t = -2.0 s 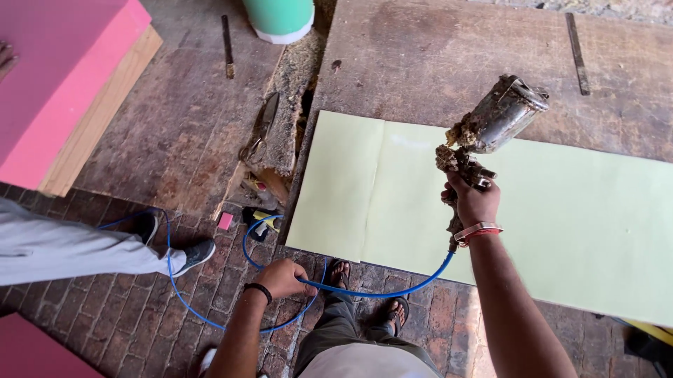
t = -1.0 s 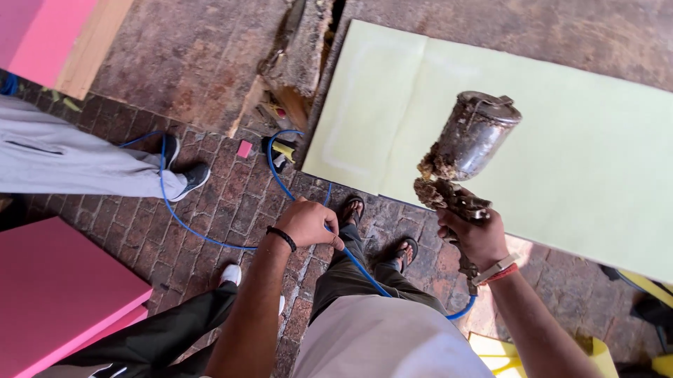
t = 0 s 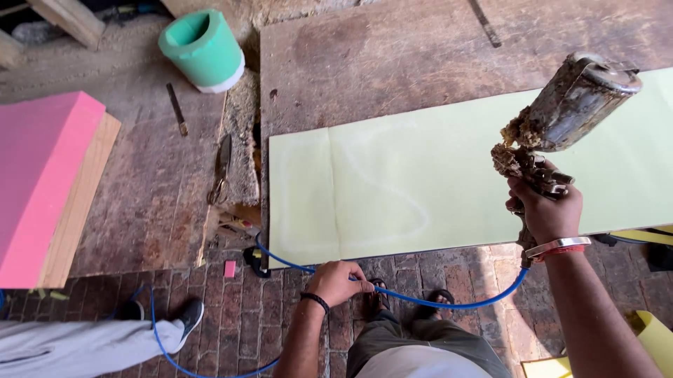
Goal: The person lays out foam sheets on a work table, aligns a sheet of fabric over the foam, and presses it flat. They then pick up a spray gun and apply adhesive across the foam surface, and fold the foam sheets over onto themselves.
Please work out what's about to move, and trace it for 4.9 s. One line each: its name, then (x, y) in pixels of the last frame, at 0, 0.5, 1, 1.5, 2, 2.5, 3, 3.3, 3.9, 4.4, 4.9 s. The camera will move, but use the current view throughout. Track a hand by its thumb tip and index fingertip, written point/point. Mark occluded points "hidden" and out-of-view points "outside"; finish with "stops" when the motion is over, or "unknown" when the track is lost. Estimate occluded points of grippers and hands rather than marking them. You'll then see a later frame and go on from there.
glue-crusted metal spray gun: (540, 140) (668, 131) outside outside outside outside outside outside (552, 147) (423, 135) (409, 127)
blue air hose: (363, 283) (439, 277) (520, 273) (589, 282) outside outside outside (657, 300) (500, 326) (421, 316) (399, 280)
left hand: (375, 289)/(363, 283) (454, 281)/(437, 276) (535, 278)/(514, 276) (602, 284)/(579, 286) outside outside outside (668, 299)/(637, 286) (511, 325)/(486, 320) (429, 313)/(409, 312) (406, 278)/(386, 276)
right hand: (513, 180)/(525, 161) (626, 165)/(633, 153) outside outside outside outside outside outside (569, 193)/(549, 169) (440, 174)/(425, 152) (426, 165)/(414, 144)

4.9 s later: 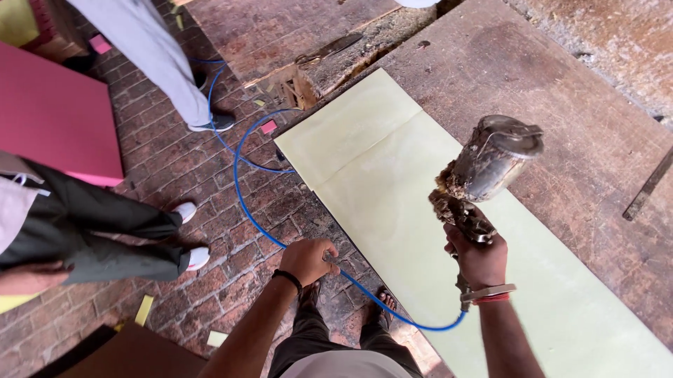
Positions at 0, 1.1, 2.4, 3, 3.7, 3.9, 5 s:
glue-crusted metal spray gun: (476, 191) outside outside outside outside outside outside
blue air hose: (334, 268) (338, 281) (397, 377) outside outside outside outside
left hand: (340, 273)/(332, 256) (338, 289)/(342, 273) outside/(400, 365) outside outside outside outside
right hand: (449, 229)/(463, 207) (482, 377)/(502, 373) outside outside outside outside outside

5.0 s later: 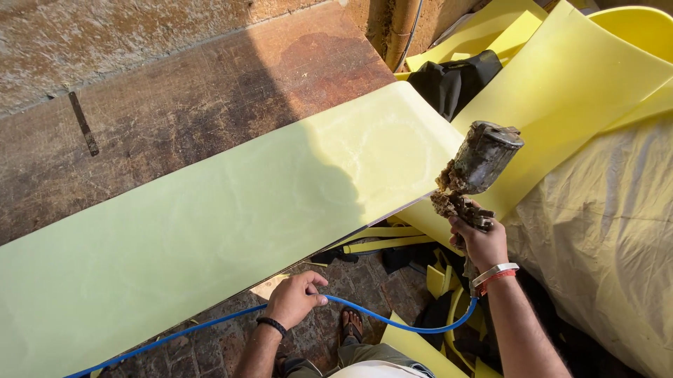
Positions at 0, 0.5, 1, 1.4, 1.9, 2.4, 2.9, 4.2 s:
glue-crusted metal spray gun: (469, 185) (507, 153) (385, 163) (233, 198) (78, 262) outside outside outside
blue air hose: (321, 296) (318, 289) (274, 323) (204, 376) outside outside outside outside
left hand: (325, 300)/(323, 287) (325, 294)/(321, 284) (279, 325)/(273, 311) (207, 377)/(194, 367) outside outside outside outside
right hand: (450, 217)/(460, 199) (476, 184)/(493, 165) (375, 198)/(378, 186) (241, 237)/(242, 216) (100, 304)/(100, 271) outside outside outside

